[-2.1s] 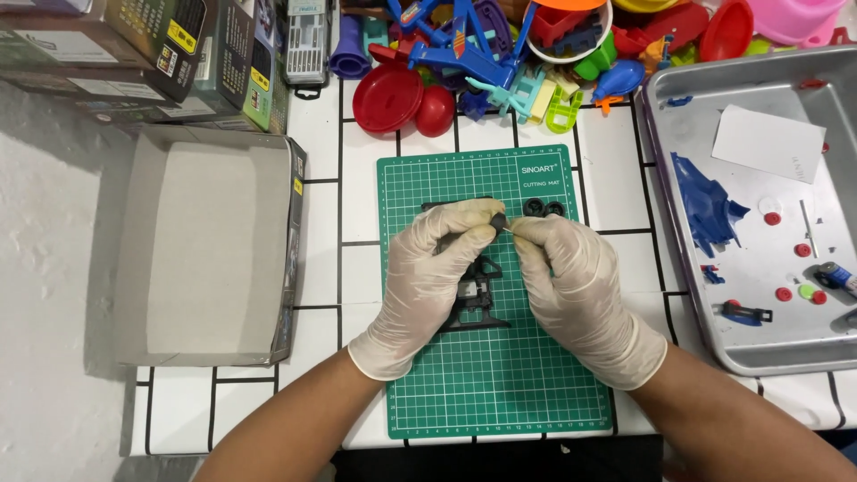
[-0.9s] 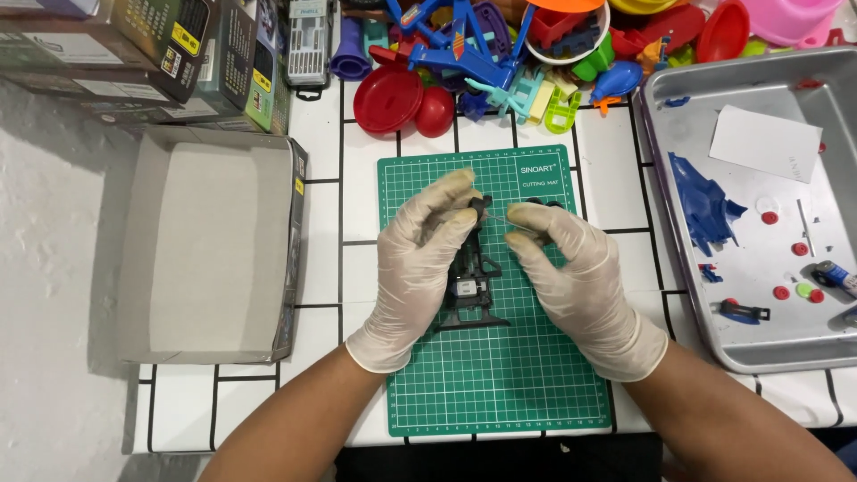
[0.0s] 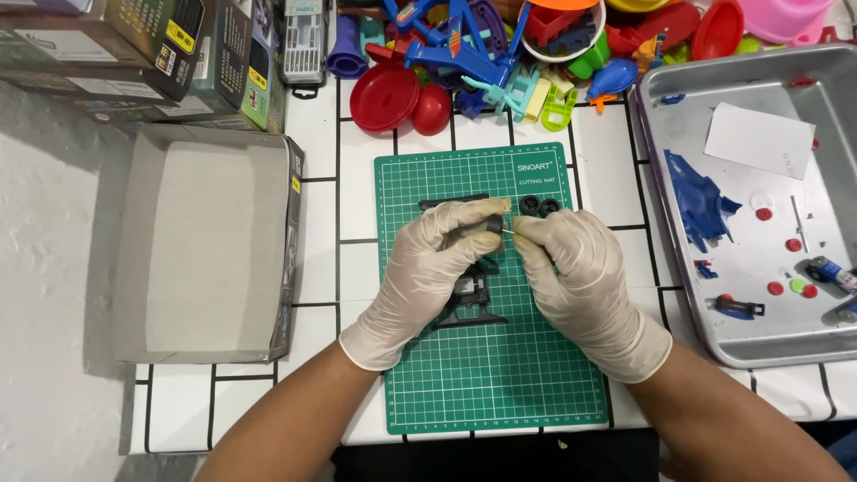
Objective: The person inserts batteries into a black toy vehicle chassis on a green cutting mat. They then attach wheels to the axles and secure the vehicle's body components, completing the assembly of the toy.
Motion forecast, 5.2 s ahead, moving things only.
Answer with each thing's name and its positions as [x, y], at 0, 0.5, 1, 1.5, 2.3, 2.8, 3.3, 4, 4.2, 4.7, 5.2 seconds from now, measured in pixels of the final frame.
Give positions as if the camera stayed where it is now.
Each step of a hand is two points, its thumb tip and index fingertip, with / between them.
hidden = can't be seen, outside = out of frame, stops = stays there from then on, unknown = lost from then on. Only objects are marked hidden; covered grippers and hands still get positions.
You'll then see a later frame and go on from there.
black toy wheel: [494, 225] [498, 224] [480, 218] [477, 221] [466, 220] [467, 230] [505, 249] [526, 225] [533, 225] [515, 216] [512, 236]
thin metal axle: [509, 230] [514, 223] [526, 211] [514, 221] [501, 221] [501, 227] hidden hidden hidden [540, 213] hidden
left hand: [499, 238]/[501, 208] [505, 239]/[499, 202] [493, 229]/[482, 199] [498, 235]/[481, 197] [490, 234]/[469, 194] [498, 234]/[481, 202] [508, 250]/[513, 205] [511, 246]/[508, 228] [521, 255]/[514, 231] [492, 236]/[495, 194] [516, 250]/[510, 235]
right hand: [519, 232]/[515, 230] [514, 231]/[513, 226] [538, 217]/[544, 193] [544, 213]/[533, 233] [521, 225]/[520, 216] [526, 217]/[512, 232] [498, 277]/[512, 223] [514, 248]/[514, 216] [517, 236]/[517, 229] [521, 216]/[528, 204] [513, 243]/[511, 223]

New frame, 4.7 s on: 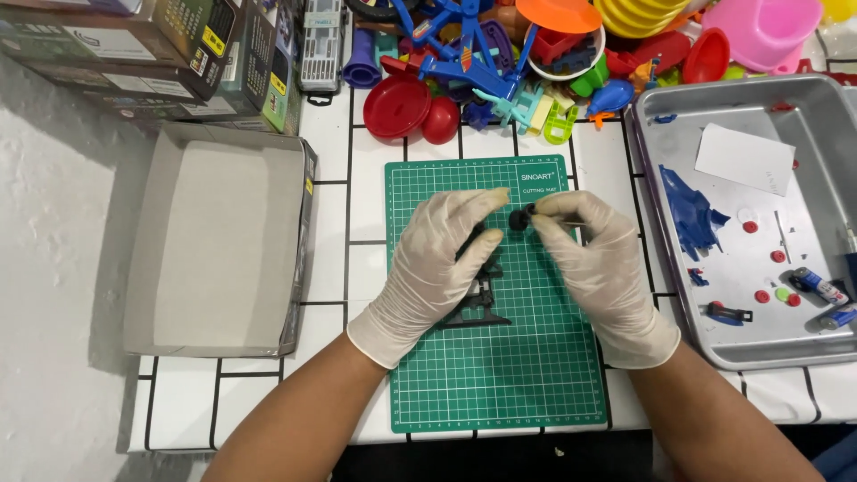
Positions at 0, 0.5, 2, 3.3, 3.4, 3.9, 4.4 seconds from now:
black toy car chassis: [481, 283] [481, 283] [481, 283] [468, 266] [468, 265] [469, 245] [462, 236]
black toy wheel: [518, 220] [515, 239] hidden [544, 232] [545, 231] [555, 227] [548, 224]
thin metal axle: [542, 217] hidden hidden [528, 201] [529, 200] [545, 202] [541, 195]
left hand: [500, 235]/[503, 195] [518, 253]/[512, 238] [528, 254]/[514, 257] [462, 227]/[466, 192] [458, 234]/[467, 195] [438, 225]/[437, 177] [431, 243]/[410, 187]
right hand: [524, 219]/[531, 208] [516, 245]/[515, 226] [525, 250]/[519, 245] [539, 236]/[537, 219] [540, 235]/[537, 219] [550, 230]/[547, 217] [539, 230]/[537, 211]

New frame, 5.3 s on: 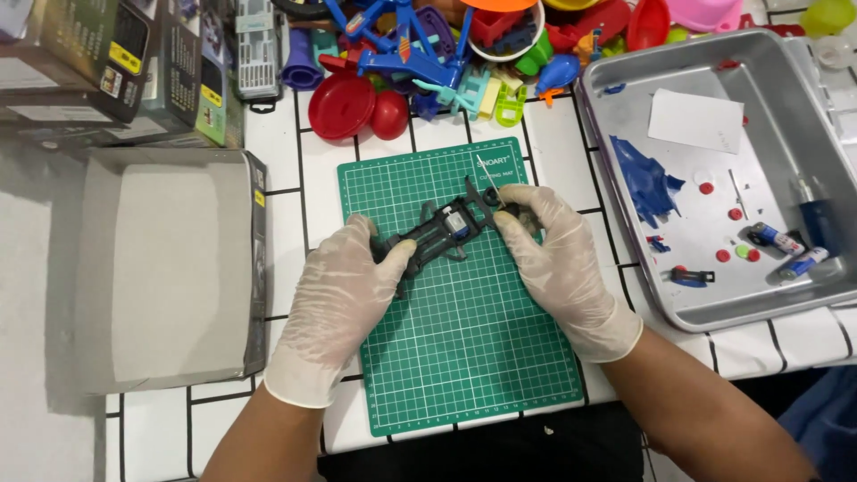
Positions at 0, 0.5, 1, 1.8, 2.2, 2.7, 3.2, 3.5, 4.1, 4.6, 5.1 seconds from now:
black toy wheel: [509, 210] [660, 257] [783, 259] [809, 252] [662, 246] [533, 236] [525, 268] [525, 275] [506, 266] [494, 256] [492, 248]
thin metal axle: [490, 178] hidden hidden hidden hidden hidden [494, 248] [497, 254] [484, 245] [472, 229] [469, 224]
small lime green gear: [741, 252] [741, 252] [741, 251] [746, 252] [595, 260] [456, 199] stops
left hand: [412, 245]/[375, 241] [452, 229]/[438, 203] [594, 318]/[589, 294] [600, 304]/[606, 292] [578, 276]/[581, 248] [454, 202]/[459, 198] [444, 200]/[444, 200] [446, 200]/[445, 202] [445, 201]/[448, 203] stops
right hand: [496, 215]/[498, 193] [678, 249]/[643, 232] [744, 260]/[745, 237] [740, 255]/[755, 265] [600, 271]/[611, 266] [525, 248]/[502, 224] [514, 286]/[509, 265] [514, 294]/[517, 278] [492, 286]/[499, 255] [482, 266]/[489, 246] [481, 256]/[486, 240]

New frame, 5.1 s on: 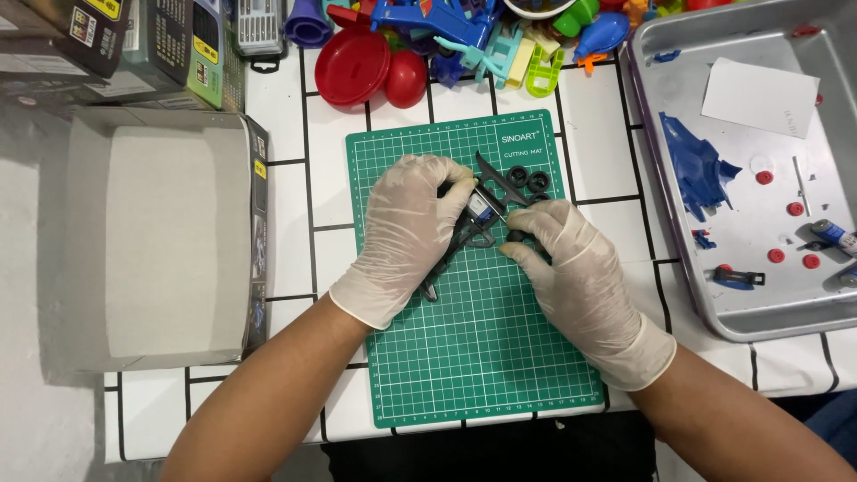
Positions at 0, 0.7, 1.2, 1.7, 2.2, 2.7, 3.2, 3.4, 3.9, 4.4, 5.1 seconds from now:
black toy car chassis: [465, 228] [467, 234] [470, 229] [476, 224] [482, 224] [487, 224] [486, 224] [490, 230] [484, 226] stops
black toy wheel: [517, 236] [524, 229] [533, 219] [541, 205] [547, 203] [540, 200] [543, 196] [546, 196] [555, 194] [559, 198] [560, 200]
thin metal axle: [493, 208] [495, 206] [501, 196] [508, 188] [514, 185] [512, 187] [517, 183] [521, 188] stops
small lime green gear: [475, 179] hidden hidden hidden [491, 171] [493, 170] [498, 171] [496, 180] [482, 187] stops
left hand: [472, 182]/[469, 190] [470, 183]/[464, 195] [478, 175]/[479, 180] [485, 172]/[488, 162] [492, 167]/[491, 156] [504, 174]/[496, 158] [475, 182]/[473, 140] [481, 192]/[482, 150] [480, 195]/[478, 156] [471, 187]/[474, 157] [476, 188]/[476, 160]
right hand: [504, 244]/[511, 226] [511, 236]/[517, 216] [520, 225]/[527, 207] [532, 214]/[539, 190] [534, 212]/[543, 187] [530, 212]/[532, 180] [535, 203]/[536, 173] [538, 204]/[542, 172] [546, 204]/[563, 170] [547, 208]/[563, 184] [547, 215]/[563, 183]

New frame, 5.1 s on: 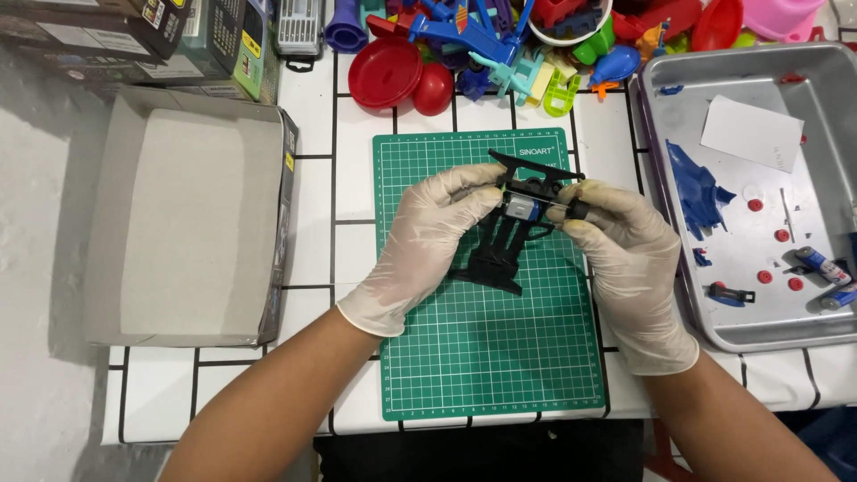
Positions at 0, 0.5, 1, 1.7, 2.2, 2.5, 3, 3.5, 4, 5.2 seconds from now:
black toy car chassis: [512, 225] [516, 230] [522, 234] [531, 237] [525, 241] [523, 227] [523, 226] [521, 232] [536, 240] [483, 277]
black toy wheel: [577, 209] [582, 210] [586, 205] [595, 206] [590, 208] [589, 200] [586, 200] [586, 212] [590, 219] [539, 289]
thin metal axle: [538, 199] [540, 203] [543, 204] [551, 206] [545, 207] [549, 198] [548, 198] [544, 206] [555, 213] [526, 256]
small lime green gear: [505, 195] [507, 200] hidden hidden hidden [517, 197] [515, 198] [511, 202] [528, 212] [516, 246]
left hand: [502, 192]/[502, 166] [508, 198]/[506, 175] [509, 203]/[504, 178] [512, 205]/[508, 187] [509, 202]/[509, 181] [514, 199]/[512, 162] [511, 204]/[506, 172] [514, 207]/[506, 180] [528, 220]/[513, 160] [504, 259]/[514, 208]
right hand: [564, 223]/[580, 194] [568, 221]/[585, 190] [575, 218]/[585, 185] [585, 213]/[603, 189] [574, 219]/[592, 190] [580, 210]/[590, 183] [578, 213]/[593, 184] [570, 223]/[592, 193] [569, 230]/[596, 198] [544, 240]/[530, 218]

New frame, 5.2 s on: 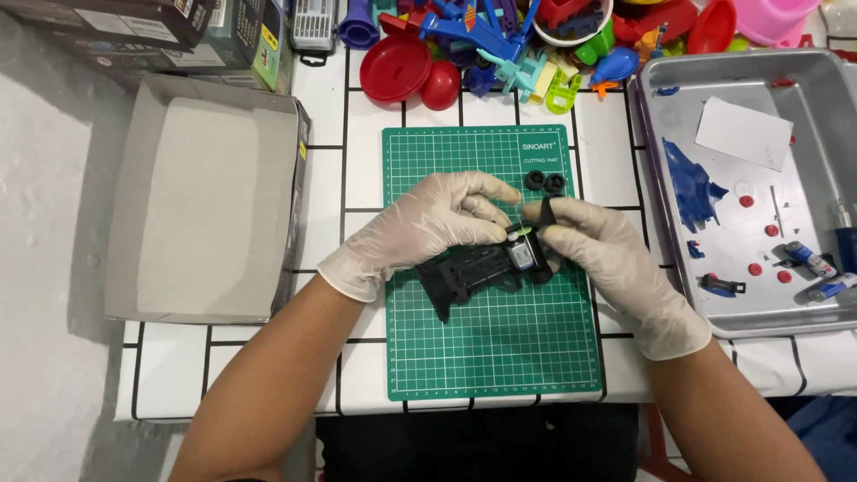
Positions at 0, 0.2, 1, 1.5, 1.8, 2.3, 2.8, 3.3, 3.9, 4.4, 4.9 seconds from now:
black toy car chassis: [487, 262] [492, 259] [455, 156] [457, 165] [460, 165] [458, 162] [459, 163] [462, 165] [463, 165] [451, 159] [447, 156]
black toy wheel: [541, 274] [548, 272] [435, 215] [434, 216] hidden hidden hidden hidden hidden hidden hidden
thin metal axle: [529, 242] [536, 240] [474, 204] [471, 208] [471, 212] [471, 210] [470, 211] [471, 211] [473, 212] [464, 203] [462, 201]
small lime green gear: [520, 233] [526, 228] [487, 200] [485, 205] [486, 208] [484, 207] [483, 208] [484, 210] [487, 210] [476, 200] [475, 198]
left hand: [509, 244]/[518, 197] [492, 185]/[518, 184] [436, 136]/[475, 117] [446, 134]/[478, 136] [464, 136]/[491, 129] [471, 133]/[496, 129] [472, 133]/[499, 132] [471, 131]/[499, 134] [468, 132]/[498, 137] [443, 121]/[479, 134] [431, 123]/[473, 125]
right hand: [546, 228]/[533, 209] [542, 224]/[533, 207] [503, 202]/[492, 187] [497, 207]/[496, 200] [498, 207]/[497, 209] [497, 207]/[491, 204] [499, 208]/[491, 210] [498, 209]/[489, 210] [498, 210]/[496, 213] [515, 195]/[494, 193] [530, 189]/[532, 210]

